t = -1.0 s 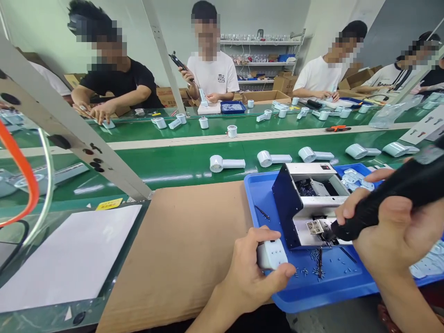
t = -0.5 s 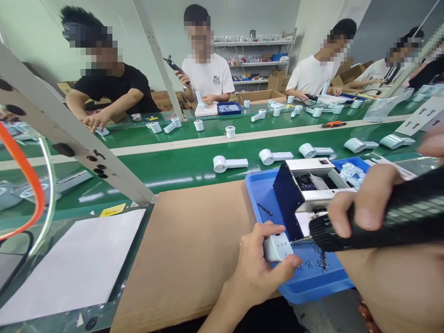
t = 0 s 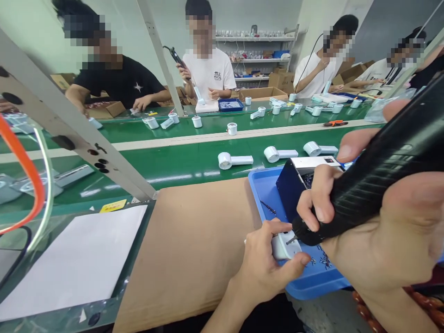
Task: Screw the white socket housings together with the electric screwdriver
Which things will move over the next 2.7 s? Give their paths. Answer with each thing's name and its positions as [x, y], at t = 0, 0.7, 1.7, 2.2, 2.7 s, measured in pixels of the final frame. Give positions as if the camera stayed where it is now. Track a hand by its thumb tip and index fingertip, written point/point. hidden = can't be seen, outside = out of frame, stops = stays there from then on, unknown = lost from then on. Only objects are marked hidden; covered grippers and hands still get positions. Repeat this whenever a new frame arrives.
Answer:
black electric screwdriver: [375, 176] outside outside outside [443, 164]
left hand: [312, 259]/[289, 232] [300, 255]/[279, 228] [298, 254]/[281, 228] [301, 257]/[283, 228] [302, 258]/[285, 228]

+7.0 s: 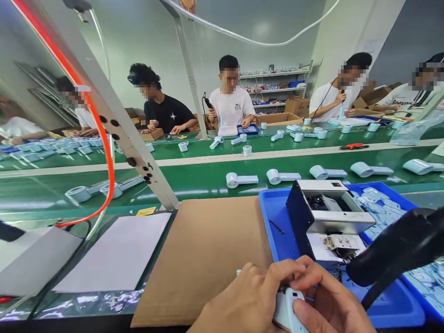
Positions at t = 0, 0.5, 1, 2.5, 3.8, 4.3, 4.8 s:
black electric screwdriver: [402, 245] [407, 236] [415, 223] [389, 216] [403, 207] [400, 219] [397, 230]
white socket housing: [290, 310] [287, 274] [289, 268] [288, 269] [285, 267] [289, 272] [286, 266]
left hand: outside/[299, 272] [312, 306]/[292, 258] [308, 291]/[295, 255] [305, 290]/[293, 258] [308, 295]/[297, 268] [319, 302]/[302, 273] [313, 294]/[302, 267]

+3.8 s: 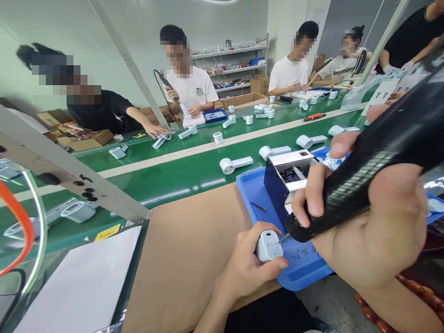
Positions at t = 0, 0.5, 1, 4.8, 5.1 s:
black electric screwdriver: hidden [372, 177] [369, 191] [380, 191] [375, 193]
white socket housing: hidden hidden hidden [275, 258] [267, 244]
left hand: [291, 267]/[280, 242] [302, 270]/[285, 245] [295, 264]/[284, 239] [302, 282]/[277, 241] [289, 258]/[272, 233]

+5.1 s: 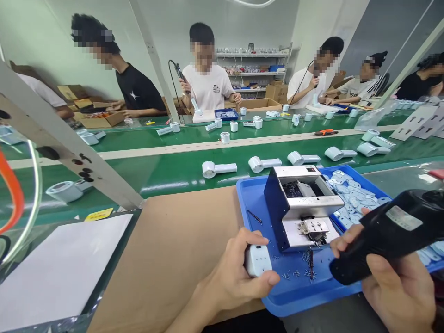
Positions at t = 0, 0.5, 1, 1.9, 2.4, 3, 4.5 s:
black electric screwdriver: [390, 231] [392, 179] [383, 238] [305, 233] [397, 198] [405, 236] outside
left hand: [280, 282]/[265, 249] [283, 278]/[268, 248] [284, 280]/[268, 245] [290, 295]/[274, 253] [284, 287]/[270, 247] [279, 282]/[268, 247] [279, 268]/[264, 246]
right hand: [367, 247]/[363, 227] [353, 190]/[374, 180] outside [334, 219]/[347, 155] [356, 194]/[393, 183] unknown

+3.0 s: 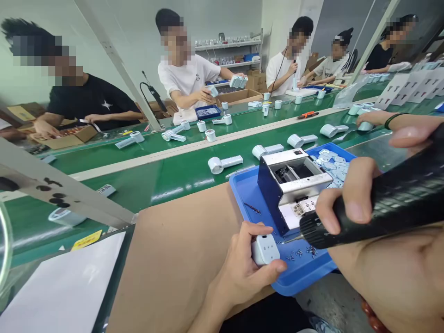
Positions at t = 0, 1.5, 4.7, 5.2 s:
black electric screwdriver: [388, 199] [427, 177] hidden [367, 157]
left hand: [282, 265]/[269, 234] [282, 252]/[265, 234] [284, 271]/[266, 235] [281, 264]/[267, 233]

